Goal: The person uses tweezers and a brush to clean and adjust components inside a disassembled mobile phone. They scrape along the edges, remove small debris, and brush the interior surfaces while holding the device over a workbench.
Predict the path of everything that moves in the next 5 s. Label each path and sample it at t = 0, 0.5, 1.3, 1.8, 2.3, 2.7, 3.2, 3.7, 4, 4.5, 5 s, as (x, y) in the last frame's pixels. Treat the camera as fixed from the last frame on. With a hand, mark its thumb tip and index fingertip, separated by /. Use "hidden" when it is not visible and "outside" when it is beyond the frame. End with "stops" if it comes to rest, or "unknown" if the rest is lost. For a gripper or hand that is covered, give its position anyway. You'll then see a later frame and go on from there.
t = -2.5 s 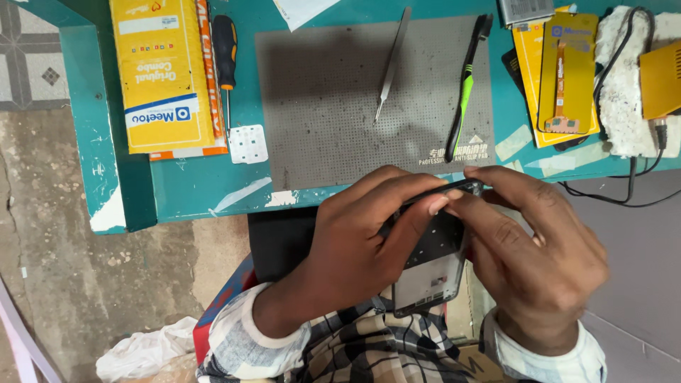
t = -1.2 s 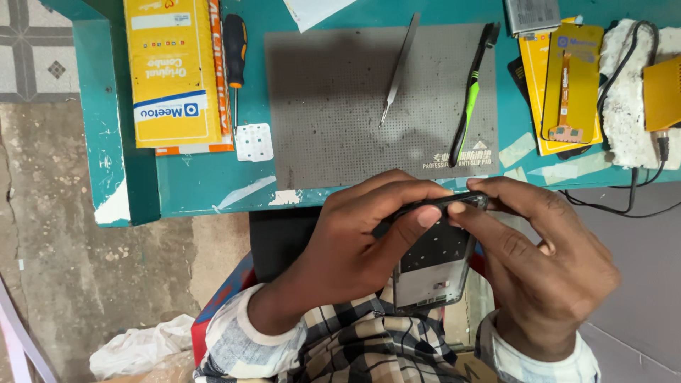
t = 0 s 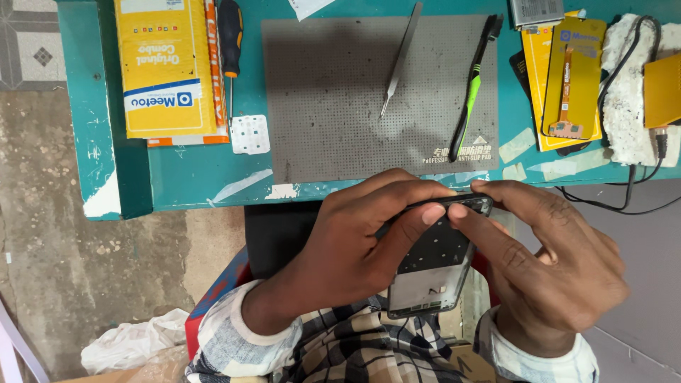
disassembled mobile phone: (433, 261) (434, 261) (428, 257) (424, 254) (417, 244) (417, 244) (413, 246) (421, 243) (420, 236) (365, 201) (352, 180)
metal tweezers: (401, 59) (401, 59) (401, 59) (401, 59) (401, 59) (401, 59) (401, 59) (401, 59) (401, 59) (401, 59) (470, 43)
left hand: (437, 216)/(447, 193) (439, 219)/(447, 193) (430, 213)/(438, 190) (428, 212)/(436, 190) (418, 201)/(425, 180) (417, 204)/(423, 184) (420, 211)/(419, 190) (424, 209)/(416, 185) (423, 201)/(417, 183) (358, 160)/(355, 145) (348, 136)/(342, 126)
right hand: (448, 235)/(461, 205) (446, 231)/(455, 206) (437, 229)/(451, 204) (437, 222)/(445, 206) (447, 206)/(431, 194) (447, 215)/(430, 197) (430, 220)/(433, 211) (437, 205)/(436, 185) (434, 200)/(433, 184) (426, 107)/(411, 76) (461, 69)/(457, 58)

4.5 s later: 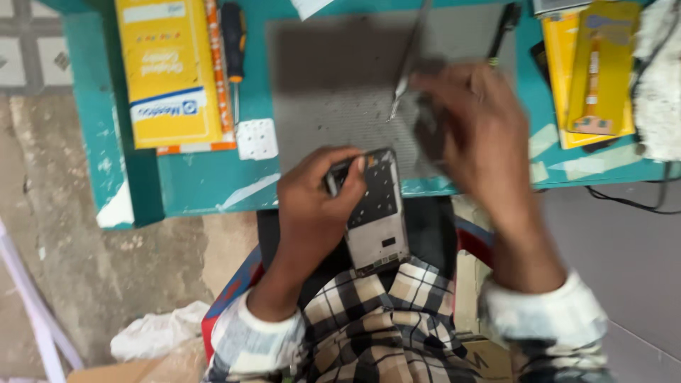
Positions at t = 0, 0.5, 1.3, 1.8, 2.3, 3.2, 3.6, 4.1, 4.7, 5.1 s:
disassembled mobile phone: (371, 212) (359, 189) (362, 175) (357, 176) (355, 177) (357, 184) (359, 180) stops
metal tweezers: (411, 59) (486, 48) (429, 156) (409, 171) (397, 175) (431, 113) (432, 133) (414, 136) (415, 135) (409, 136)
left hand: (365, 170)/(361, 155) (354, 143)/(348, 133) (356, 134)/(354, 127) (354, 136)/(350, 135) (355, 137)/(349, 134) (356, 138)/(350, 136) (355, 136)/(349, 135) (355, 137)/(350, 134) (354, 137)/(348, 133) (353, 153)/(348, 139)
right hand: (437, 114)/(420, 82) (475, 73)/(471, 61) (426, 157)/(426, 141) (403, 164)/(411, 151) (396, 164)/(394, 152) (407, 122)/(397, 118) (413, 133)/(419, 129) (385, 132)/(385, 126) (385, 135)/(385, 134) (381, 134)/(382, 131)

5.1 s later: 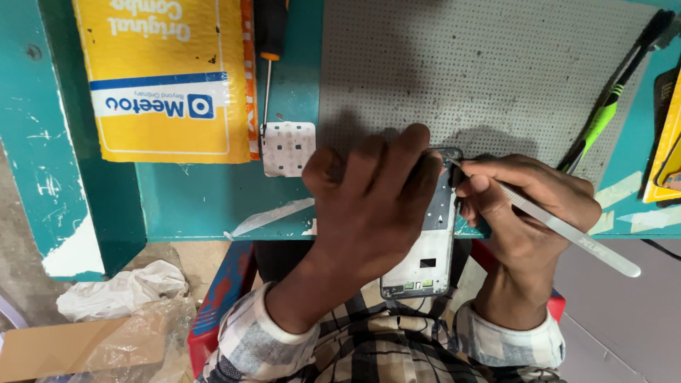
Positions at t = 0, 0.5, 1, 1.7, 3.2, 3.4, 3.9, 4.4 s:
disassembled mobile phone: (422, 223) (417, 212) (418, 204) (413, 190) stops
metal tweezers: (543, 216) (536, 213) (527, 212) (517, 219) (497, 231) (501, 234) (518, 213) (534, 206)
left hand: (422, 184)/(420, 161) (418, 178)/(411, 162) (413, 180)/(414, 160) (423, 166)/(420, 142) (414, 163)/(417, 142) stops
right hand: (472, 168)/(472, 161) (468, 162)/(469, 153) (467, 161)/(471, 150) (466, 166)/(471, 161) (456, 177)/(463, 174) (459, 182)/(466, 182) (462, 168)/(469, 159) (464, 176)/(473, 160)

